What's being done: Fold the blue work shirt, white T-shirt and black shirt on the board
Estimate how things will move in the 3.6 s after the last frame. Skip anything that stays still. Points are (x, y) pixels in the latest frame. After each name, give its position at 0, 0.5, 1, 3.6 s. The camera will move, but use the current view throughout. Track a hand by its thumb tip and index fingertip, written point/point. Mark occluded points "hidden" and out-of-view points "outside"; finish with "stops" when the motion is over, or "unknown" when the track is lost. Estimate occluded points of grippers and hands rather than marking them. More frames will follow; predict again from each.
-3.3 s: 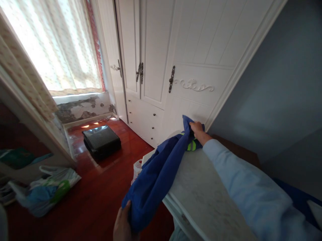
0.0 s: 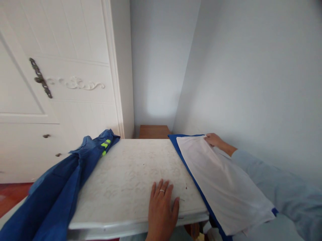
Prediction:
white T-shirt: (224, 184) (207, 172) (211, 180) (21, 216)
left hand: (174, 198)/(174, 186) (156, 184)/(145, 176) (191, 222)/(176, 182) outside
right hand: (204, 138)/(205, 141) (183, 213)/(165, 202) (198, 178)/(200, 184) unknown

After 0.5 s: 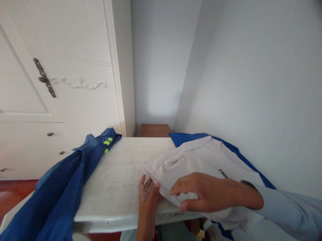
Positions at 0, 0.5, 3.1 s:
white T-shirt: (206, 167) (210, 176) (30, 207)
left hand: (156, 180)/(146, 173) (191, 216)/(176, 178) outside
right hand: (182, 206)/(166, 195) (198, 175)/(200, 180) unknown

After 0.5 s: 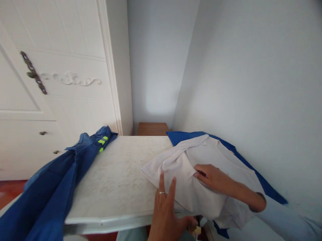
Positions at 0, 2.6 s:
white T-shirt: (206, 175) (13, 212)
left hand: (187, 216)/(173, 178) outside

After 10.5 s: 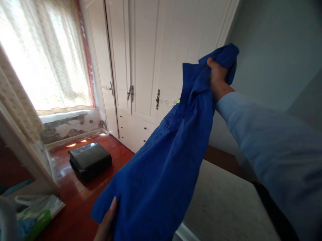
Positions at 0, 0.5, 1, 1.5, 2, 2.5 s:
bright blue work shirt: (169, 164) (153, 180) (154, 183) (154, 182) (156, 178) (156, 178)
right hand: (210, 61)/(208, 62) (182, 116)/(188, 114) (181, 139)/(188, 139) (164, 150)/(161, 145) (161, 172)/(158, 161) (302, 218)/(292, 204)

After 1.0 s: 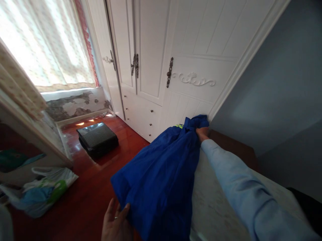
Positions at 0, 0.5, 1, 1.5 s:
left hand: (127, 204)/(116, 197) (132, 216)/(100, 211) unknown
right hand: (196, 127)/(205, 127) (176, 140)/(172, 133) (172, 168)/(168, 154) outside

